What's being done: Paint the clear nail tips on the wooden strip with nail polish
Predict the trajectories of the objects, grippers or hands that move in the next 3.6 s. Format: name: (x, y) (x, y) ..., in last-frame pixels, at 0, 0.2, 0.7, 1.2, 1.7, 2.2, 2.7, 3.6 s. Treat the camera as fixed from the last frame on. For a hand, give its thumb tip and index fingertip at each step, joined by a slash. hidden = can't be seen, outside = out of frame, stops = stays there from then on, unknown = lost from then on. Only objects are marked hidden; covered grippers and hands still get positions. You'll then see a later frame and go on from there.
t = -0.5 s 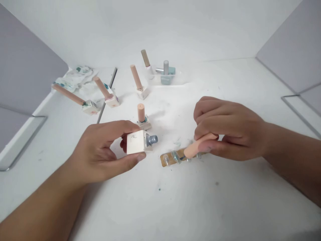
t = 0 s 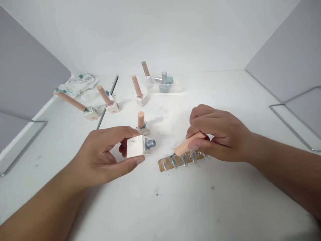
open white square nail polish bottle: (138, 146) (139, 145) (138, 144) (138, 144) (137, 143) (138, 143) (135, 139) (121, 144)
peach nail polish brush cap: (188, 145) (186, 151) (184, 148) (181, 157) (183, 158) (188, 160) (190, 145) (181, 152)
left hand: (138, 154)/(142, 138) (138, 155)/(141, 138) (138, 155)/(140, 138) (140, 157)/(140, 141) (140, 157)/(141, 141) (140, 157)/(142, 139) (138, 152)/(140, 136) (124, 157)/(123, 139)
right hand: (186, 144)/(198, 146) (183, 150)/(196, 153) (179, 148)/(191, 148) (178, 157)/(191, 158) (182, 159)/(191, 158) (186, 163)/(195, 162) (192, 142)/(192, 141) (183, 149)/(185, 152)

